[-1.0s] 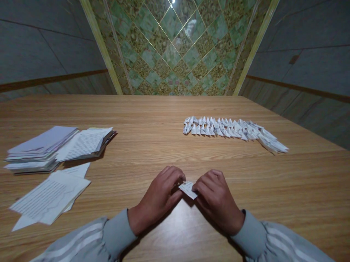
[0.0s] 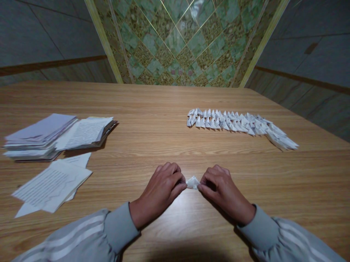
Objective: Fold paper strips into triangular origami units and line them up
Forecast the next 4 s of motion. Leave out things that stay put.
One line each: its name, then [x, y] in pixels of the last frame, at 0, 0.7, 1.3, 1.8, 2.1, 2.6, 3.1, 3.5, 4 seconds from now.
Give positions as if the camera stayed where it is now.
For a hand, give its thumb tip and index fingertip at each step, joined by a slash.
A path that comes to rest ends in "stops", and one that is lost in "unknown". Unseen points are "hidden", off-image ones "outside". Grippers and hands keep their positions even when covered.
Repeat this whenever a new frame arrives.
left hand: [186, 185]/[183, 187] [185, 183]/[181, 182] [190, 188]/[188, 184] [190, 183]/[189, 185] [191, 184]/[190, 187] [190, 184]/[190, 190] [191, 183]/[188, 190] [190, 181]/[189, 184] [188, 178]/[187, 182]
right hand: [198, 186]/[204, 190] [200, 189]/[206, 189] [196, 189]/[191, 187] [192, 185]/[193, 185] [196, 184]/[197, 188] [194, 185]/[199, 191] [193, 185]/[197, 192] [197, 181]/[198, 188] [197, 180]/[196, 188]

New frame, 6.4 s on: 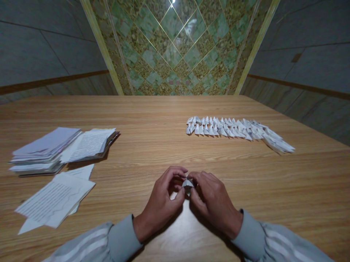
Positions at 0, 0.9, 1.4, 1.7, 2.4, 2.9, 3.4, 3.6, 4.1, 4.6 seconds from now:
folded white paper boat: [188, 186] [188, 184] [186, 183] [186, 185] [189, 188] [190, 194] [191, 193] [191, 185] [191, 184] [188, 190]
left hand: [183, 189]/[187, 180] [180, 187]/[185, 189] [191, 188]/[187, 188] [191, 188]/[185, 194] [198, 193]/[189, 197] [198, 192]/[192, 200] [192, 186]/[190, 197] [192, 186]/[188, 189] [189, 183]/[188, 185] [188, 186]/[185, 193]
right hand: [194, 188]/[187, 183] [189, 185]/[193, 175] [189, 184]/[190, 182] [190, 182]/[192, 190] [191, 181]/[194, 191] [188, 184]/[193, 194] [192, 178]/[195, 189] [195, 175]/[197, 186] [194, 176]/[197, 186] [190, 184]/[192, 192]

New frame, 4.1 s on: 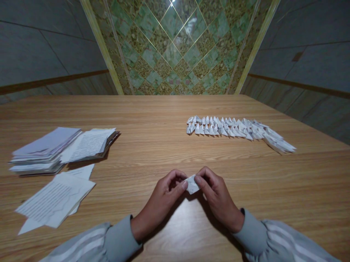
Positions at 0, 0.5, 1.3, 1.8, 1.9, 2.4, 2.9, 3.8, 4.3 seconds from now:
folded white paper boat: [192, 184] [189, 191] [189, 191] [187, 189] [186, 186] [188, 188] [190, 188] [187, 180] [189, 181]
left hand: [190, 183]/[189, 186] [188, 187]/[185, 194] [190, 187]/[188, 191] [187, 184]/[188, 192] [188, 185]/[188, 186] [190, 188]/[189, 195] [185, 180]/[185, 188] [178, 171]/[176, 176] [188, 185]/[177, 176]
right hand: [195, 176]/[197, 187] [190, 184]/[193, 192] [192, 181]/[195, 190] [189, 186]/[192, 192] [190, 183]/[193, 190] [189, 186]/[191, 190] [194, 177]/[196, 183] [194, 180]/[199, 188] [194, 181]/[198, 185]

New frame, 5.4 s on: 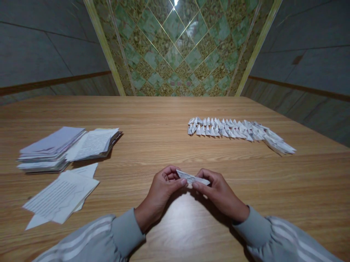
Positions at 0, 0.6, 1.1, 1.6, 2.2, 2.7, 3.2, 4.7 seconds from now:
folded white paper boat: [191, 179] [187, 178] [220, 151] [276, 149] [274, 145] [272, 145] stops
left hand: [190, 181]/[180, 175] [189, 180]/[181, 176] [188, 177]/[183, 169] [187, 177]/[186, 174] [186, 177]/[186, 176] stops
right hand: [192, 183]/[197, 188] [196, 178]/[194, 183] [226, 153]/[226, 160] [280, 153]/[282, 157] [275, 150]/[281, 154] [273, 149]/[275, 153] [278, 152]/[282, 152] [273, 152]/[272, 153]

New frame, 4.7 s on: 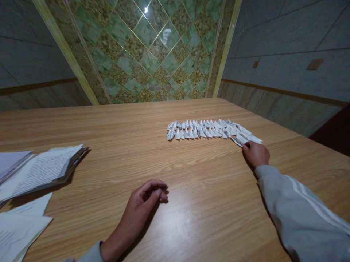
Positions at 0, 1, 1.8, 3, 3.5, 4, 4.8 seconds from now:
printed paper sheet with a gray band: [42, 171] [42, 171] [36, 170] [125, 187] [169, 198] [165, 197] [166, 197]
left hand: [163, 190]/[165, 188] [163, 188]/[166, 189] [34, 176]/[34, 173] [115, 206]/[126, 202] [158, 217]/[161, 196] [155, 225]/[169, 200] outside/[177, 211]
right hand: [244, 146]/[244, 147] [254, 137]/[252, 139] [175, 183]/[174, 189] [170, 200]/[163, 172] [176, 199]/[185, 206] [173, 193]/[183, 204] [174, 190]/[181, 194]

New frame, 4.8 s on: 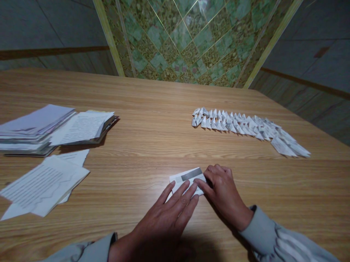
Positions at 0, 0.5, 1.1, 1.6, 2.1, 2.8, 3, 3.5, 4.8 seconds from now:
printed paper sheet with a gray band: [187, 183] [188, 180] [190, 181] [190, 180] [190, 181] [191, 181] [192, 181] [195, 183] [197, 184]
left hand: [183, 246]/[197, 200] [182, 242]/[197, 198] [180, 241]/[196, 197] [183, 238]/[195, 197] [182, 237]/[193, 198] [185, 240]/[195, 197] [182, 241]/[194, 198] [170, 220]/[179, 201] [185, 195]/[184, 201]
right hand: [196, 179]/[202, 185] [197, 176]/[204, 185] [200, 176]/[204, 182] [199, 176]/[204, 180] [199, 175]/[204, 180] [195, 216]/[192, 198] [205, 207]/[200, 195] [209, 198]/[206, 197] [209, 180]/[207, 177]

